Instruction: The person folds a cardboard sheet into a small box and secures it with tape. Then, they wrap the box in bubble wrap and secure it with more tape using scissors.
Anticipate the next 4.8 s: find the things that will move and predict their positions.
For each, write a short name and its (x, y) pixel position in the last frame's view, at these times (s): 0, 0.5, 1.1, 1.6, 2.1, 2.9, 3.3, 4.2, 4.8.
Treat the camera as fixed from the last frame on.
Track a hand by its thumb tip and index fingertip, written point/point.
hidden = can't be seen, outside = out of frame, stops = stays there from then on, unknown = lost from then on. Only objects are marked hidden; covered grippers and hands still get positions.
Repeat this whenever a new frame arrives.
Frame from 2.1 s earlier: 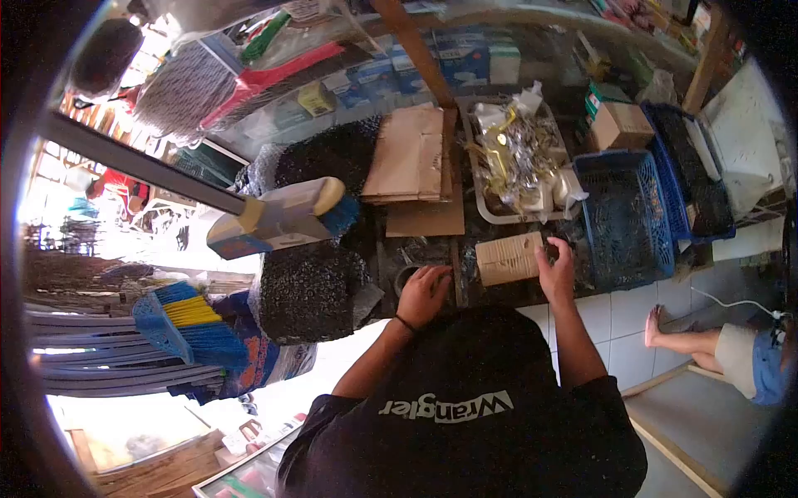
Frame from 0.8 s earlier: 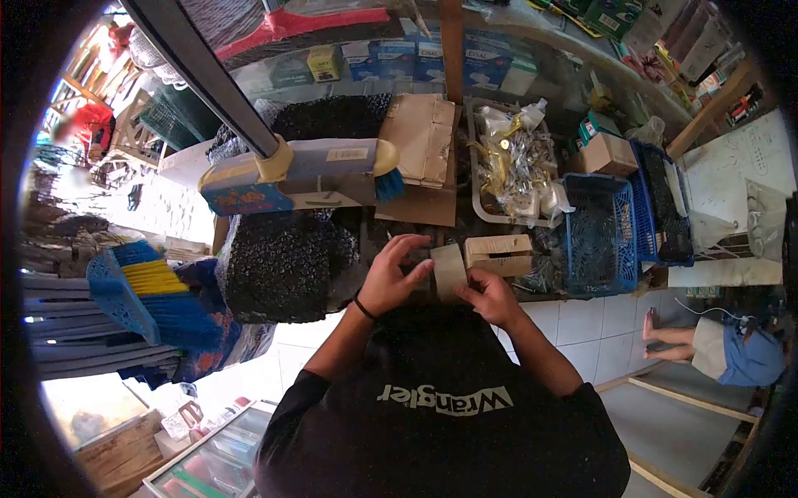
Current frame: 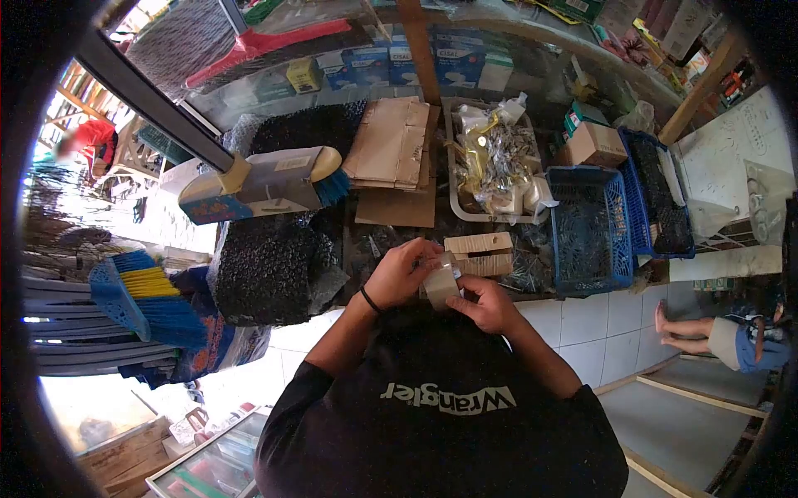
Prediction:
roll of clear tape: (440, 284) (436, 286) (433, 276) (426, 277) (425, 282) (437, 288) (440, 285) (414, 302) (346, 319)
left hand: (436, 263)/(433, 256) (431, 262)/(433, 255) (425, 249)/(425, 245) (419, 243)/(413, 245) (413, 238)/(411, 244) (426, 245)/(422, 242) (431, 248)/(428, 246) (401, 274)/(393, 271) (326, 300)/(323, 297)
right hand: (449, 302)/(447, 290) (431, 293)/(433, 290) (427, 280)/(423, 280) (427, 290)/(424, 290) (424, 299)/(424, 296) (436, 257)/(438, 247) (439, 252)/(445, 247) (409, 251)/(407, 244) (382, 277)/(387, 266)

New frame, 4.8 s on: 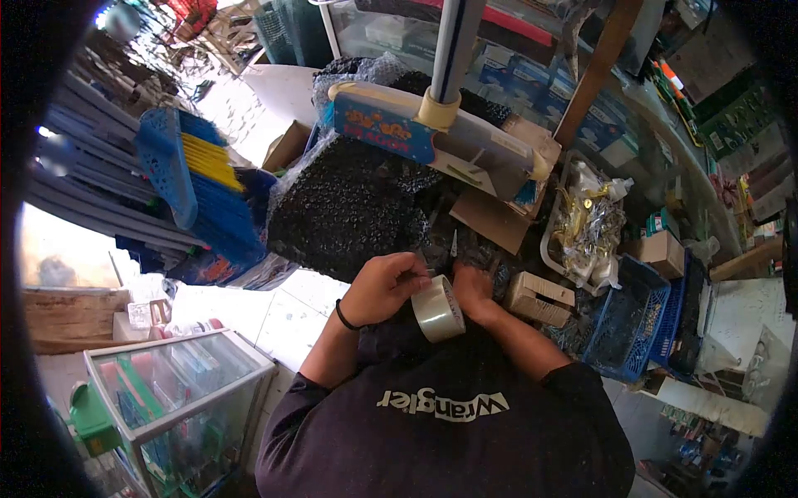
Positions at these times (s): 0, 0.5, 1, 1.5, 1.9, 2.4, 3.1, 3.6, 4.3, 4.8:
roll of clear tape: (438, 310) (449, 307) (545, 344) (603, 379) (594, 382) (548, 380) (524, 362) (534, 346) (549, 333) (551, 336)
black-handled scissors: (454, 253) (464, 272) (560, 287) (607, 307) (608, 307) (576, 299) (558, 283) (573, 280) (609, 341) (603, 346)
left hand: (426, 282)/(423, 277) (451, 283)/(451, 275) (551, 328)/(551, 321) (610, 364)/(616, 358) (604, 370)/(614, 361) (562, 363)/(576, 354) (547, 337)/(555, 331) (554, 326)/(560, 320) (574, 308)/(571, 303) (576, 309)/(572, 302)
right hand: (451, 278)/(458, 269) (455, 281)/(460, 276) (555, 309)/(559, 287) (605, 330)/(604, 311) (609, 325)/(603, 311) (566, 331)/(569, 307) (549, 308)/(552, 291) (557, 296)/(566, 279) (608, 375)/(615, 339) (613, 378)/(608, 342)

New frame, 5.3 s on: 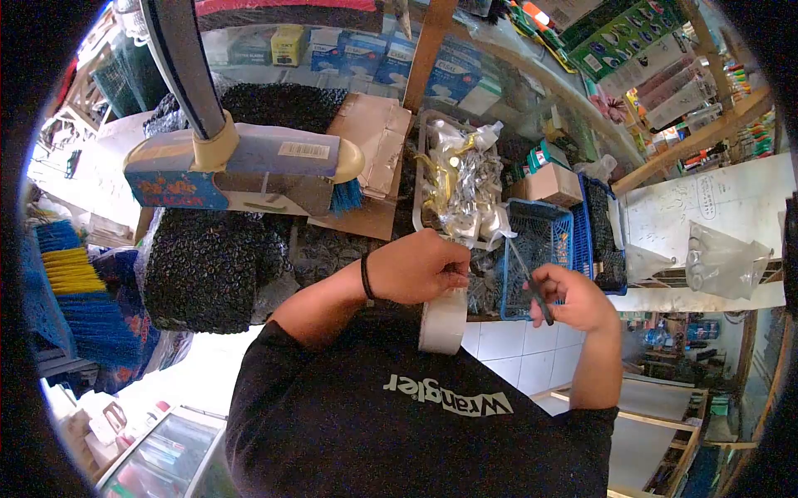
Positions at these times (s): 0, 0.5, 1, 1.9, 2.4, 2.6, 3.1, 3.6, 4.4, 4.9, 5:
roll of clear tape: (443, 324) (447, 329) (450, 334) (448, 342) (447, 342) (447, 343) (444, 343) stops
black-handled scissors: (531, 283) (520, 313) (522, 324) (516, 332) (516, 337) (510, 336) (507, 340) (498, 343) (496, 348) stops
left hand: (462, 282)/(457, 277) (466, 290)/(460, 285) (474, 295)/(465, 288) (471, 303)/(465, 295) (469, 303)/(464, 297) stops
right hand: (533, 321)/(527, 293) (539, 341)/(523, 310) (547, 346)/(528, 313) (543, 340)/(523, 312) (537, 348)/(525, 315) (532, 352)/(522, 312) (536, 351)/(520, 314) (526, 348)/(509, 312) (517, 346)/(502, 311) stops

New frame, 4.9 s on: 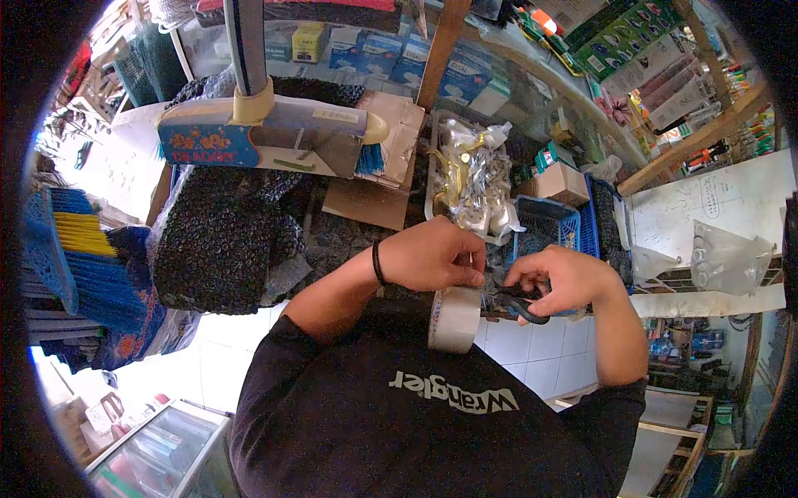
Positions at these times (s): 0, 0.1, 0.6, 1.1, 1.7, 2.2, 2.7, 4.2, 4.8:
roll of clear tape: (454, 321) (454, 321) (454, 321) (452, 320) (438, 325) (420, 316) (414, 315) hidden (378, 263)
black-handled scissors: (509, 298) (509, 298) (506, 292) (518, 301) (424, 244) (342, 246) stops
left hand: (479, 282)/(474, 272) (479, 283)/(475, 272) (479, 275)/(474, 271) (485, 258)/(477, 274) (433, 281)/(438, 290) (391, 271)/(408, 275) (388, 260)/(405, 268) (433, 323)/(447, 275) (460, 316)/(473, 276)
right hand: (530, 319)/(512, 290) (529, 320)/(511, 290) (529, 309)/(514, 285) (553, 313)/(530, 288) (440, 263)/(434, 243) (365, 246)/(365, 249) (441, 283)/(442, 280) (437, 309)/(433, 315) (465, 305)/(458, 311)

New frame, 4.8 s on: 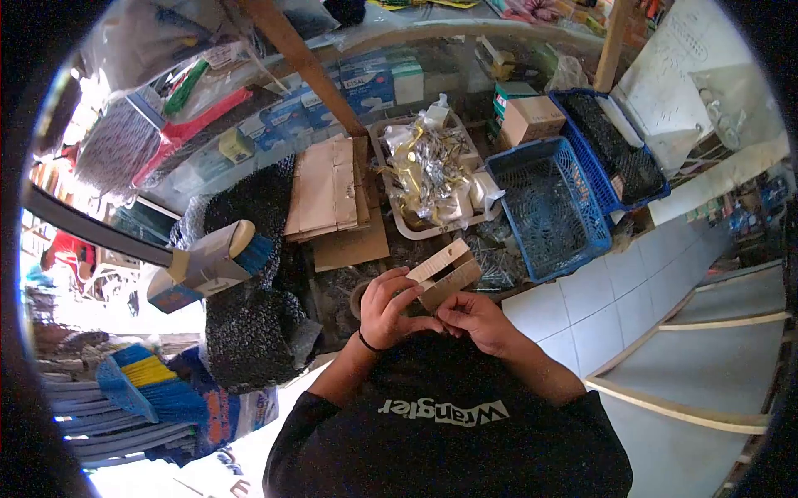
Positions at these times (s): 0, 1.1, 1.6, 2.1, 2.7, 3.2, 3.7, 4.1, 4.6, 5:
small cardboard box: (444, 274) (456, 268) (462, 268) (462, 269) (462, 269) (462, 268) (463, 265) (455, 265) (444, 267) (452, 264)
left hand: (439, 324)/(420, 287) (446, 275)/(439, 258) (442, 278)/(431, 267) (443, 278)/(430, 269) (444, 274)/(432, 265) (445, 274)/(434, 267) (448, 276)/(434, 270) (451, 278)/(436, 273) (446, 277)/(431, 276) (442, 276)/(430, 274)
right hand: (441, 312)/(440, 319) (477, 247)/(478, 249) (475, 248)/(478, 249) (472, 251)/(478, 251) (473, 251)/(480, 251) (473, 249)/(480, 249) (470, 248)/(480, 248) (466, 250)/(479, 245) (471, 265)/(475, 257) (459, 243)/(466, 243)

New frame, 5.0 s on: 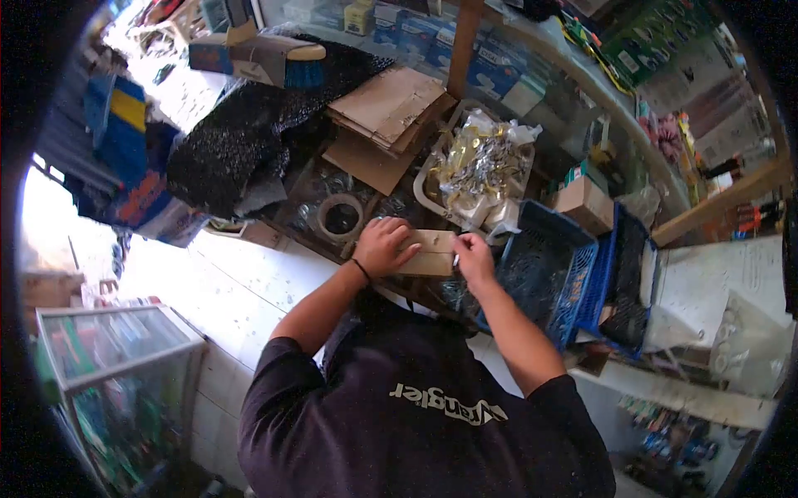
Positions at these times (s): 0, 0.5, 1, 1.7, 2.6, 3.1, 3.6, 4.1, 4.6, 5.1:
left hand: (416, 246)/(408, 236) (417, 248)/(412, 233) (417, 248)/(414, 233) (416, 246)/(414, 232) (417, 245)/(416, 231) (418, 244)/(416, 232) (418, 242)/(417, 230) (417, 244)/(417, 228) (417, 248)/(416, 229) (390, 272)/(401, 231)
right hand: (451, 238)/(454, 244) (453, 252)/(455, 257) (454, 257)/(454, 265) (455, 266)/(453, 270) (443, 271)/(449, 274) (441, 270)/(451, 275) (442, 266)/(451, 275) (442, 267)/(451, 275) (443, 267)/(451, 274) (447, 258)/(454, 270)

